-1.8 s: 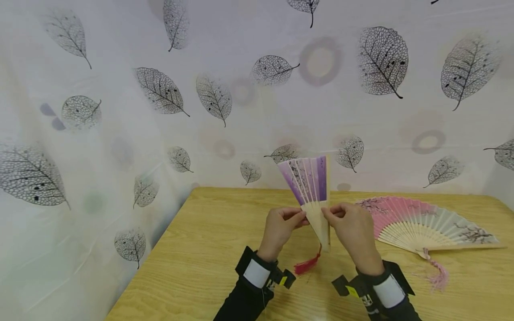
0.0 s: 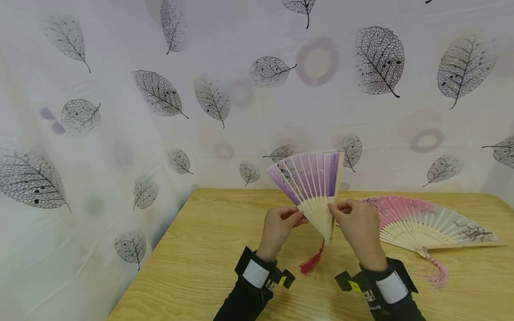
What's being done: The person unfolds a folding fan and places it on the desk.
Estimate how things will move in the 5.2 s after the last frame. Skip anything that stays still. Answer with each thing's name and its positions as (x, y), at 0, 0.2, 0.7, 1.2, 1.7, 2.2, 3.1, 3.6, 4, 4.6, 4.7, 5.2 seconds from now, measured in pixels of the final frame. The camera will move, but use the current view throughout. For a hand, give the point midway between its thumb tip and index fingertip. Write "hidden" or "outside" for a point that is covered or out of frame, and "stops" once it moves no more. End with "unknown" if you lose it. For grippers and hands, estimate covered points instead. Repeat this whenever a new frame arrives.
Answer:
purple folding fan with red tassel: (313, 194) (313, 194) (315, 193) (315, 192) (316, 191) (316, 187) (316, 184) (316, 182) (315, 180) stops
left hand: (305, 211) (305, 211) (303, 211) (303, 210) (302, 209) (300, 208) (296, 206) (294, 204) (292, 203) stops

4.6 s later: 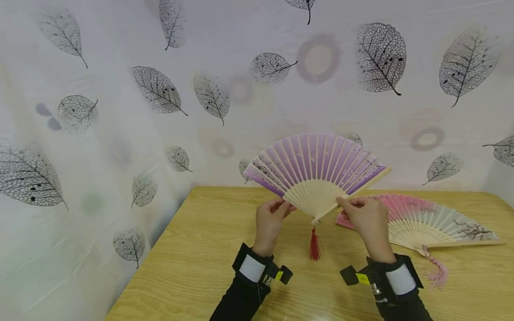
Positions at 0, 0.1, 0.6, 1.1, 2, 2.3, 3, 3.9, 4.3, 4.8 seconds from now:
purple folding fan with red tassel: (316, 177) (316, 177) (315, 176) (314, 175) (313, 172) (313, 171) (310, 168) (307, 165) (305, 162) (300, 162)
left hand: (290, 201) (290, 201) (289, 200) (287, 199) (285, 198) (284, 197) (280, 195) (275, 193) (273, 192) (268, 192)
right hand: (340, 203) (340, 203) (340, 203) (339, 203) (339, 202) (340, 202) (337, 200) (338, 201) (336, 201) (329, 202)

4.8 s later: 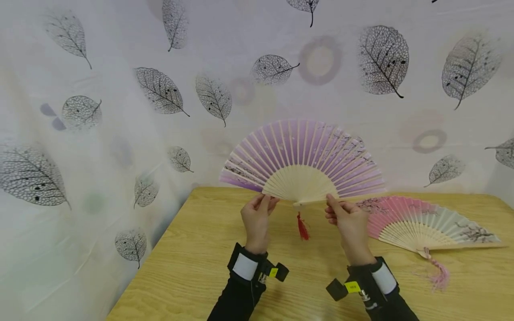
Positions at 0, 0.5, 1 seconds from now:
purple folding fan with red tassel: (301, 164) (277, 193) (266, 217)
left hand: (269, 193) (252, 214) (241, 231)
right hand: (331, 204) (301, 218) (286, 234)

